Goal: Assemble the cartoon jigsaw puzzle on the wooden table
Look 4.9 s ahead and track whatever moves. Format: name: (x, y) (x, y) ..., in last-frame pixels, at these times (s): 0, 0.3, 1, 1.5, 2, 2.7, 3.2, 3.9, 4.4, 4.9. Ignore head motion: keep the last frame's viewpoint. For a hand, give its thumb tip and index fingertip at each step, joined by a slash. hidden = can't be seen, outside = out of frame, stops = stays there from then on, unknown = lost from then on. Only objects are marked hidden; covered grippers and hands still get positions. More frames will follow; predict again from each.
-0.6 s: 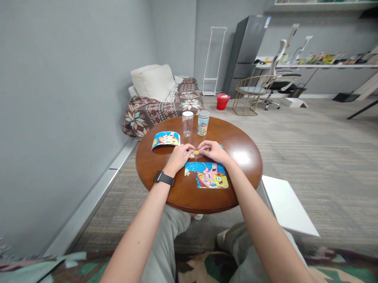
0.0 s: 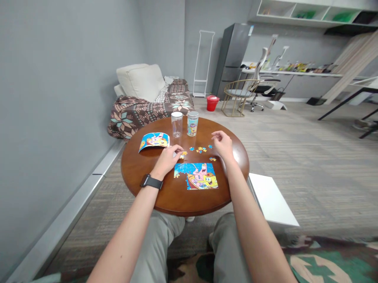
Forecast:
left hand: (182, 153)/(184, 153) (181, 155)/(184, 155) (185, 155)/(186, 157) (182, 155)/(186, 155) (181, 154)/(184, 154) (183, 173)/(185, 172) (183, 173)/(185, 175) stops
right hand: (214, 141)/(210, 137) (219, 152)/(211, 146) (210, 148)/(207, 147) (211, 151)/(207, 147) (202, 156)/(199, 156) (195, 161)/(191, 161) (194, 162)/(189, 160) (195, 162)/(190, 162) (194, 162)/(189, 161) (208, 151)/(205, 150)

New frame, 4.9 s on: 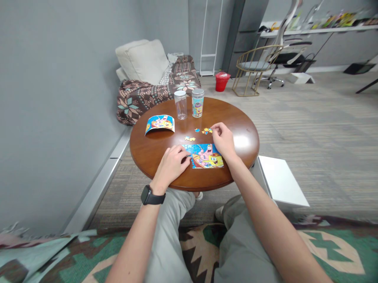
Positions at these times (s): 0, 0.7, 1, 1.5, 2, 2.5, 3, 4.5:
yellow puzzle piece: (192, 139) (192, 139) (192, 139) (191, 140) (187, 145) (181, 152) (180, 157) (181, 161)
left hand: (188, 156)/(189, 157) (178, 129)/(180, 132) (181, 135)/(181, 137) (180, 135)/(181, 137) (179, 134)/(180, 136) (180, 157)/(181, 152) (177, 158)/(179, 158) (178, 159)/(179, 161)
right hand: (213, 131)/(210, 131) (200, 140)/(196, 141) (195, 140)/(192, 140) (194, 141)/(193, 139) (185, 144)/(182, 146) (183, 148)/(183, 146) (192, 141)/(187, 140) (197, 139)/(192, 136)

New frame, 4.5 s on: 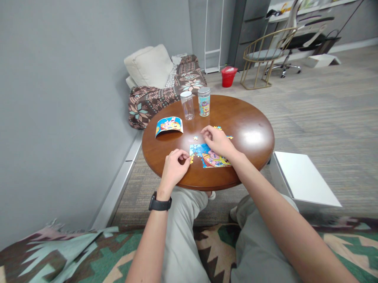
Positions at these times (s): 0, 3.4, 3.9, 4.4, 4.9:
right hand: (206, 137)/(200, 135) (178, 172)/(167, 174) (181, 164)/(170, 167) (193, 149)/(183, 148) (207, 136)/(202, 136)

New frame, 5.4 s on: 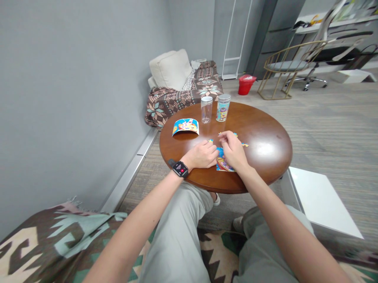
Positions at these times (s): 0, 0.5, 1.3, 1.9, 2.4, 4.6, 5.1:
left hand: (218, 157)/(212, 156) (214, 153)/(210, 153) (199, 161)/(203, 162) (202, 165)/(206, 163) (205, 159)/(203, 159) (211, 158)/(215, 152) unknown
right hand: (223, 140)/(219, 140) (222, 141)/(219, 140) (223, 142)/(219, 140) (223, 142)/(219, 141) (222, 142)/(218, 141) (188, 174)/(178, 171) (190, 172)/(177, 168)

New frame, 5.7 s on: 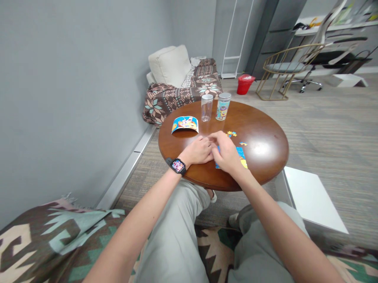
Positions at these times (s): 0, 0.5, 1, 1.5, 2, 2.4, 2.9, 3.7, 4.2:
left hand: (214, 153)/(211, 152) (213, 152)/(210, 150) (196, 153)/(199, 153) (203, 161)/(207, 157) (204, 162)/(207, 153) (205, 162)/(207, 153) (209, 167)/(211, 159) (208, 155)/(205, 151) (207, 156)/(207, 146)
right hand: (212, 147)/(205, 142) (221, 146)/(218, 140) (223, 144)/(220, 139) (222, 144)/(218, 140) (212, 139)/(208, 137) (211, 139)/(209, 140) (209, 141)/(205, 138) (232, 145)/(228, 147) (226, 149)/(222, 149)

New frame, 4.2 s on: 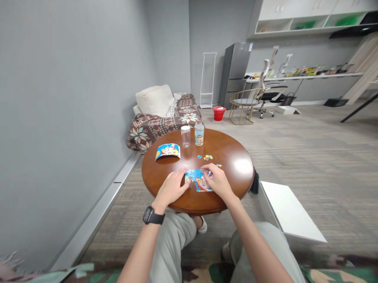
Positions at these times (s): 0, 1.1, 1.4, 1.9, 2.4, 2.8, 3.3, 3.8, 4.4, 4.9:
left hand: (189, 180)/(189, 171) (191, 185)/(191, 173) (192, 183)/(191, 173) (193, 178)/(191, 174) (192, 176)/(188, 174) (192, 176)/(189, 175) (188, 179)/(186, 177) stops

